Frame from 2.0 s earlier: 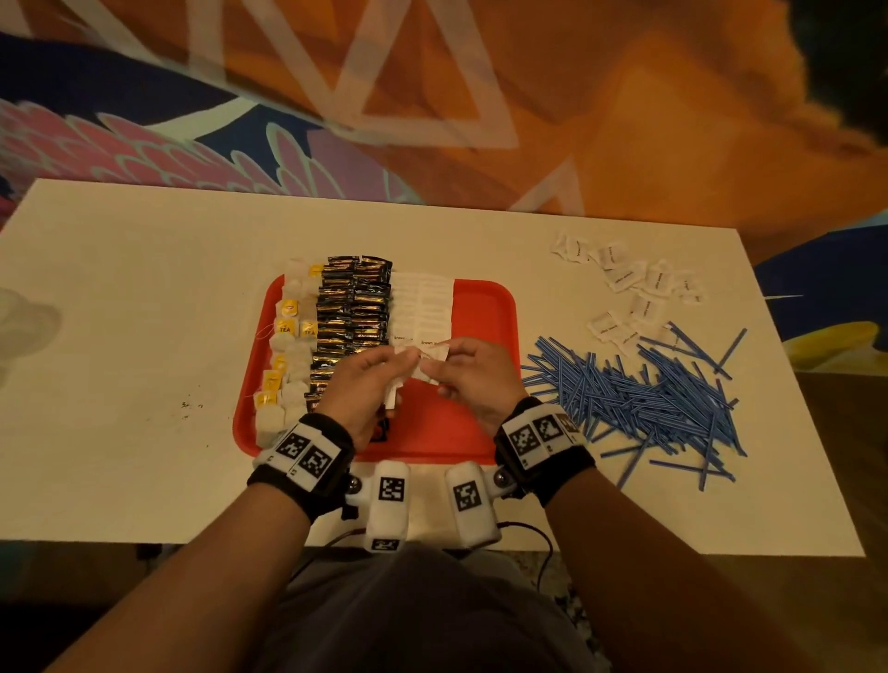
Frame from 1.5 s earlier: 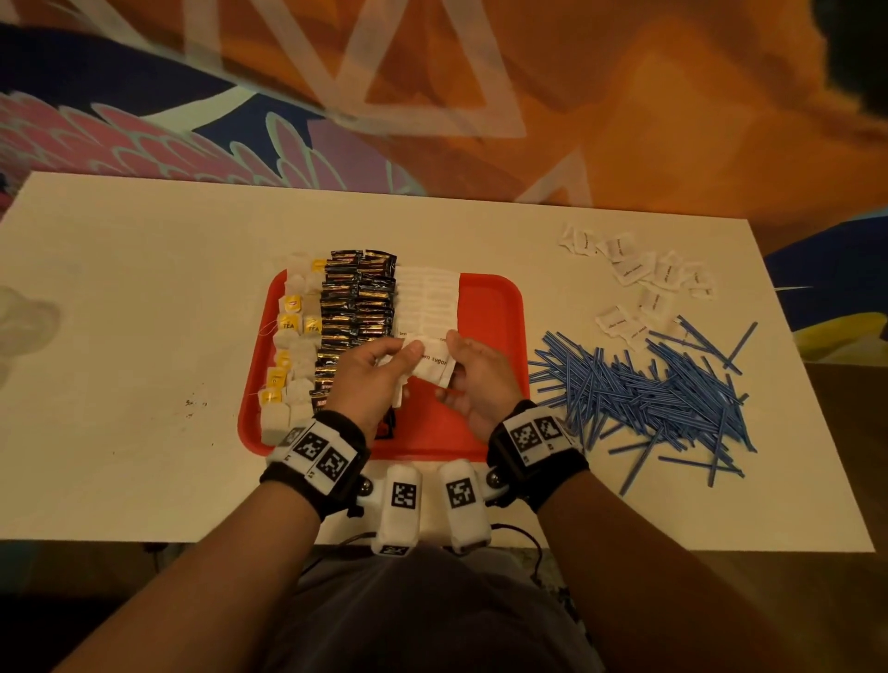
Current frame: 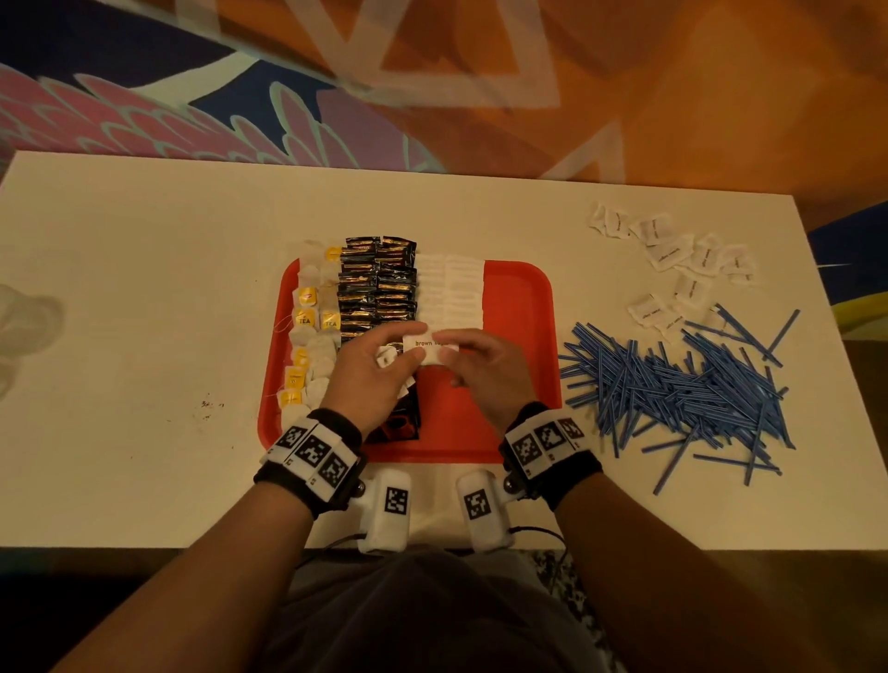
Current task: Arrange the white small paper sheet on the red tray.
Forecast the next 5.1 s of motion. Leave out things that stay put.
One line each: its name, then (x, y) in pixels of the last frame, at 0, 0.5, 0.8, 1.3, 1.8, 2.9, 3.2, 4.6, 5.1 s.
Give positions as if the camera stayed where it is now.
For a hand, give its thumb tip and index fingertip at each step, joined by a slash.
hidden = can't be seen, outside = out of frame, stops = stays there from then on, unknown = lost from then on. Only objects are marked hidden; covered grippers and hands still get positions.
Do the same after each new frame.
white paper packet: (426, 348) (426, 345) (446, 342) (435, 342) (429, 339) hidden hidden hidden (431, 342)
white paper packet: hidden hidden hidden hidden hidden (480, 354) (483, 359) (441, 355) (459, 348)
left hand: (421, 346)/(429, 323) (412, 348)/(420, 318) (378, 338)/(385, 311) (346, 340)/(353, 314) (338, 317)/(348, 324) (471, 348)/(464, 351) (473, 356)/(464, 344) (432, 318)/(428, 346) (383, 328)/(380, 352)
right hand: (443, 350)/(435, 333) (441, 347)/(446, 345) (455, 339)/(462, 338) (441, 338)/(452, 342) (433, 334)/(440, 315) (490, 349)/(490, 356) (488, 356)/(494, 354) (447, 354)/(454, 352) (472, 346)/(477, 344)

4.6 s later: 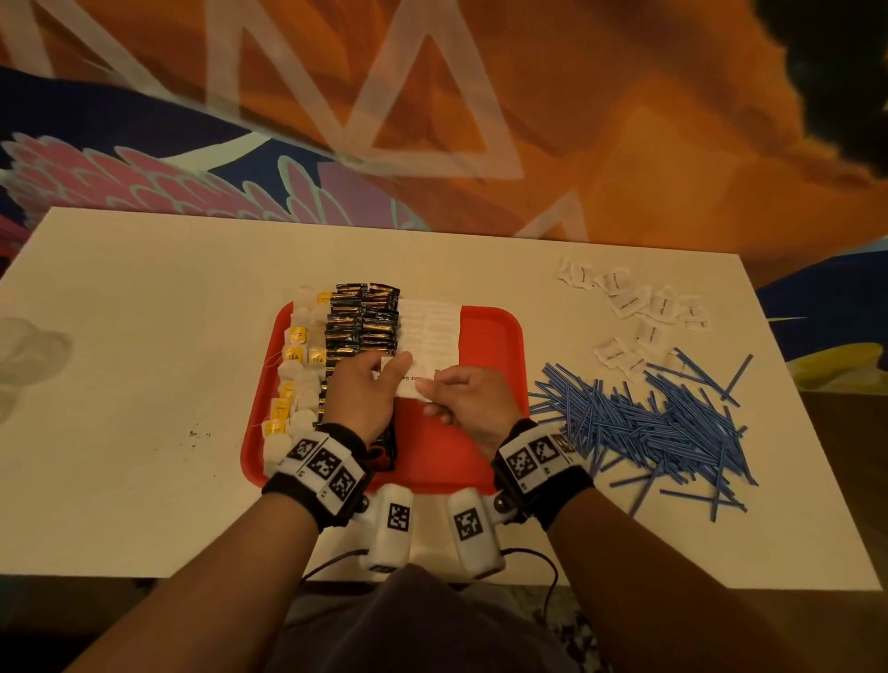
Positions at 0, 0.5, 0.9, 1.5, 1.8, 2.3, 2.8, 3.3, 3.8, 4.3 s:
white paper packet: (412, 384) (435, 384) (440, 382) (436, 380) (437, 377) hidden hidden hidden (439, 380) (439, 380)
white paper packet: hidden hidden hidden hidden (327, 404) (416, 401) (426, 408) (434, 399) (420, 395) (406, 385)
left hand: (405, 350)/(401, 376) (362, 360)/(359, 383) (323, 362)/(325, 383) (317, 366)/(320, 386) (325, 361)/(347, 382) (406, 407)/(412, 376) (406, 389)/(393, 391) (418, 397)/(428, 373) (391, 392)/(399, 363) (300, 399)/(310, 374)
right hand: (417, 382)/(425, 382) (446, 381)/(452, 380) (446, 378)/(455, 379) (432, 388)/(431, 369) (429, 382)/(433, 363) (420, 396)/(427, 397) (431, 396)/(436, 387) (434, 396)/(437, 358) (429, 401)/(437, 398) (413, 388)/(424, 387)

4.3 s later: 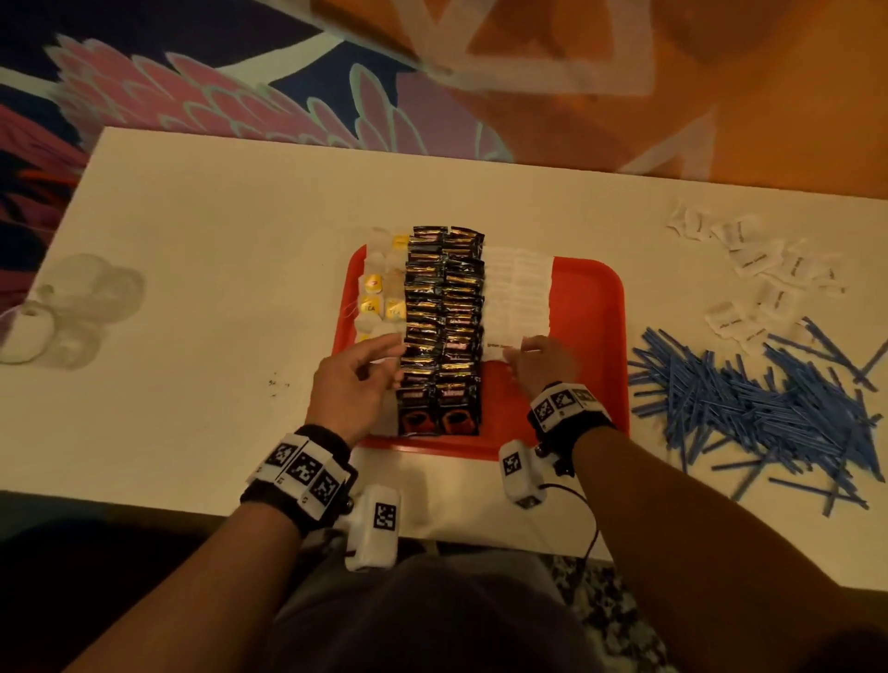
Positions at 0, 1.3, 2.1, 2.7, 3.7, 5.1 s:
bunch of white paper packets: (744, 319) (744, 319) (778, 306) (745, 304) (717, 292) (546, 337)
left hand: (388, 362)/(398, 335) (501, 379)/(516, 374) (751, 346)/(811, 317) (752, 337)/(756, 315) (734, 297)/(737, 293) (569, 329)/(565, 325)
right hand: (498, 349)/(508, 347) (613, 406)/(612, 390) (825, 424)/(815, 414) (822, 376)/(821, 359) (818, 348)/(812, 329) (565, 320)/(571, 318)

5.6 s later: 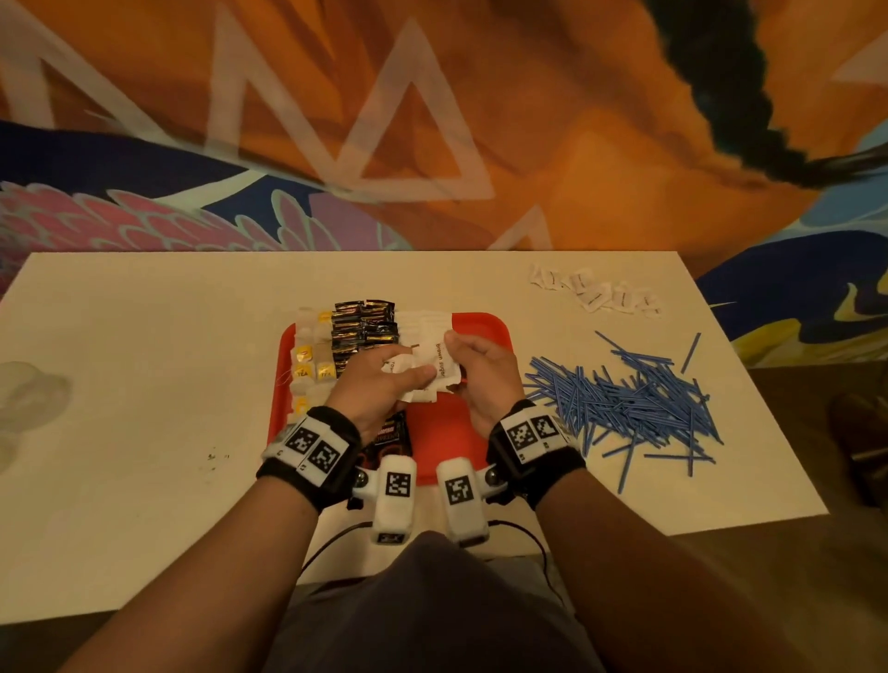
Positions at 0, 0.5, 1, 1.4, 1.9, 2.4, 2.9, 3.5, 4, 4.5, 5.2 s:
white paper packet: (441, 365) (438, 401) (432, 394) (442, 394) (442, 388) (442, 386) (445, 392) (445, 392) (445, 392) hidden hidden
white paper packet: hidden hidden hidden hidden hidden hidden (417, 434) (464, 445) (424, 442) (426, 400) (419, 398)
bunch of white paper packets: (412, 372) (403, 404) (382, 426) (366, 442) (348, 460) (345, 457) hidden hidden hidden hidden hidden
left hand: (434, 367)/(428, 357) (432, 374)/(427, 387) (409, 377)/(412, 387) (367, 403)/(373, 408) (352, 420)/(358, 427) (335, 410)/(357, 430) (400, 386)/(424, 412) (456, 451)/(455, 455) (403, 427)/(409, 440) (319, 468)/(328, 476) (301, 479)/(313, 485)
right hand: (440, 336)/(436, 341) (432, 387)/(438, 386) (438, 389)/(444, 395) (446, 387)/(457, 382) (446, 384)/(451, 377) (433, 390)/(433, 371) (424, 423)/(428, 431) (464, 462)/(466, 452) (428, 444)/(431, 437) (435, 398)/(443, 389) (425, 398)/(421, 390)

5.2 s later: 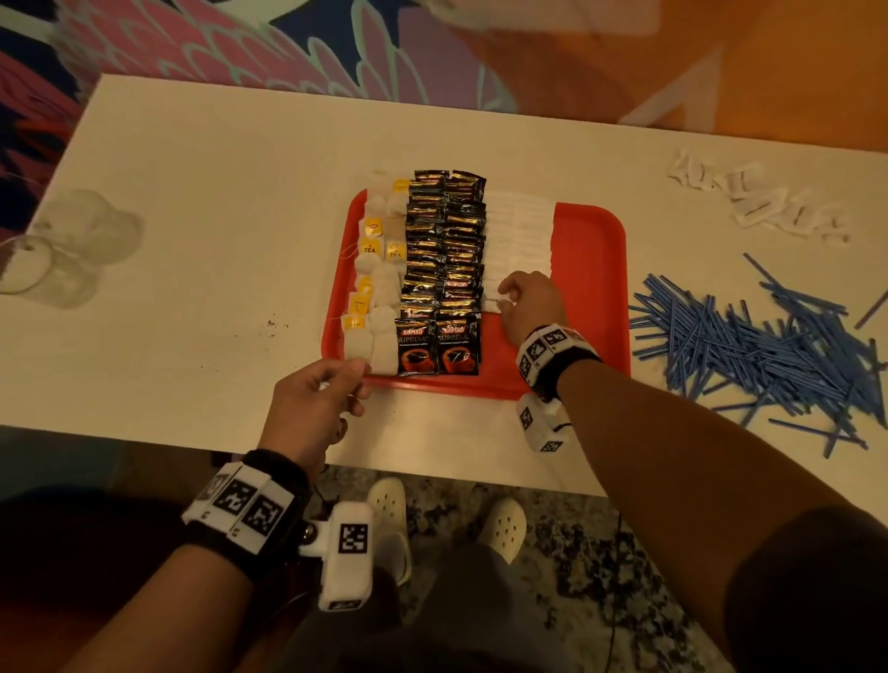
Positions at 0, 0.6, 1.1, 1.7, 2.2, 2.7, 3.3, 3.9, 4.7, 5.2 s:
white paper packet: hidden hidden (495, 365) (549, 327) (522, 321) (508, 338) (525, 305) (524, 308) stops
white paper packet: hidden hidden hidden hidden hidden hidden hidden hidden (429, 393) (480, 395)
left hand: (356, 365)/(368, 374) (371, 307)/(418, 341) (477, 258)/(521, 317) (545, 316)/(536, 323) (512, 327)/(520, 307) (489, 307)/(497, 323) (396, 332)/(409, 351) (387, 335)/(400, 350) (431, 343)/(450, 363) (477, 393)/(484, 359)
right hand: (505, 301)/(502, 291) (517, 296)/(518, 280) (502, 350)/(506, 363) (566, 322)/(567, 323) (545, 314)/(548, 312) (515, 339)/(517, 339) (537, 300)/(546, 297) (522, 307)/(517, 302) (502, 373)/(507, 354) (498, 405)/(508, 395)

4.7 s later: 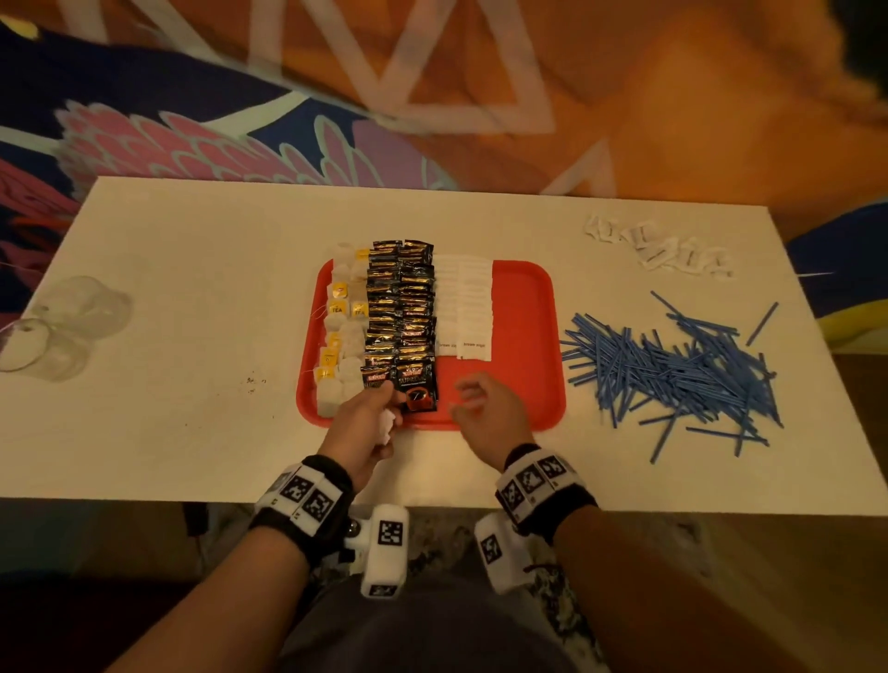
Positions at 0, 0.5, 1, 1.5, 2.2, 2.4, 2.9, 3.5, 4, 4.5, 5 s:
white paper packet: (386, 423) (423, 419) (435, 421) (460, 432) (442, 393) (463, 364) (450, 353) (444, 355) (446, 358) hidden hidden
left hand: (388, 384)/(406, 399) (427, 421)/(430, 392) (433, 416)/(428, 393) (441, 429)/(443, 416) (403, 408)/(407, 372) (360, 413)/(366, 383) (294, 444)/(302, 418) (286, 434)/(294, 415) (445, 394)/(455, 393) (611, 313)/(611, 310) (623, 253)/(638, 234)
right hand: (450, 404)/(454, 388) (442, 429)/(451, 420) (469, 418)/(475, 415) (471, 410)/(480, 397) (458, 389)/(465, 382) (472, 362)/(478, 358) (459, 355)/(471, 357) (455, 361)/(455, 346) (537, 427)/(533, 431) (649, 401)/(643, 412) (680, 381)/(682, 381)

